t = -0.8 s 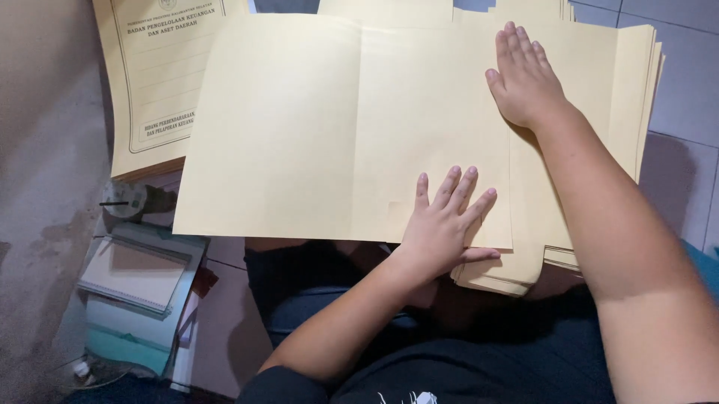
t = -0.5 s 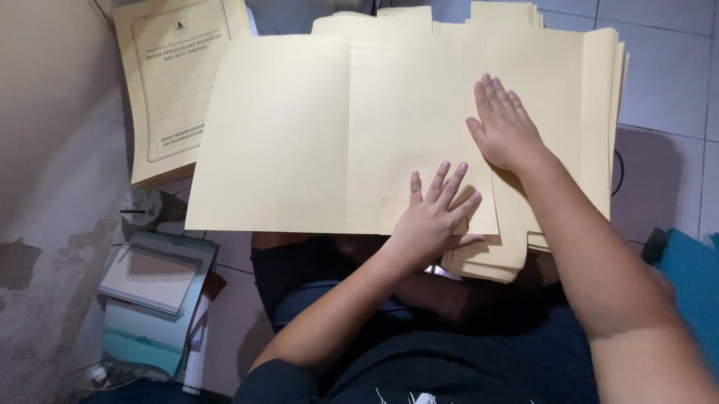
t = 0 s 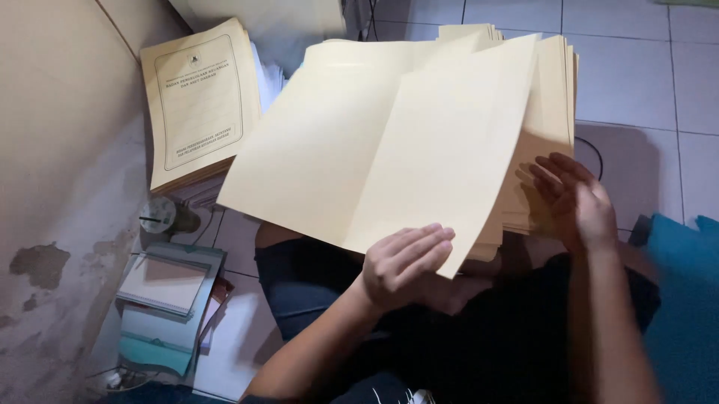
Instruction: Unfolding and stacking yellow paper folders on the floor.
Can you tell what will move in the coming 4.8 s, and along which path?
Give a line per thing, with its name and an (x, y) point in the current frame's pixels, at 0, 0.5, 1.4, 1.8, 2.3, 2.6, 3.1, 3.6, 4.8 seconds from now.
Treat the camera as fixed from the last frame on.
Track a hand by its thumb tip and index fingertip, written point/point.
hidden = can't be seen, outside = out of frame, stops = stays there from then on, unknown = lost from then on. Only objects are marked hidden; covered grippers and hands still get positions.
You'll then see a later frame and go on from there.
yellow paper folder: (379, 149) (469, 140) (417, 119) stops
left hand: (456, 267)/(447, 250) (324, 152)/(326, 155) (413, 142)/(394, 114) (409, 131)/(395, 98) (389, 119)/(364, 94) (387, 118)/(359, 93) (393, 117)/(366, 91) (393, 118)/(365, 92) (421, 120)/(417, 93)
right hand: (570, 173)/(552, 157) (571, 160)/(573, 150) (444, 147)/(446, 123) (410, 117)/(413, 90) (455, 97)/(481, 64) (483, 125)/(511, 93) (448, 101)/(473, 68) (459, 97)/(476, 66) (423, 111)/(422, 84)

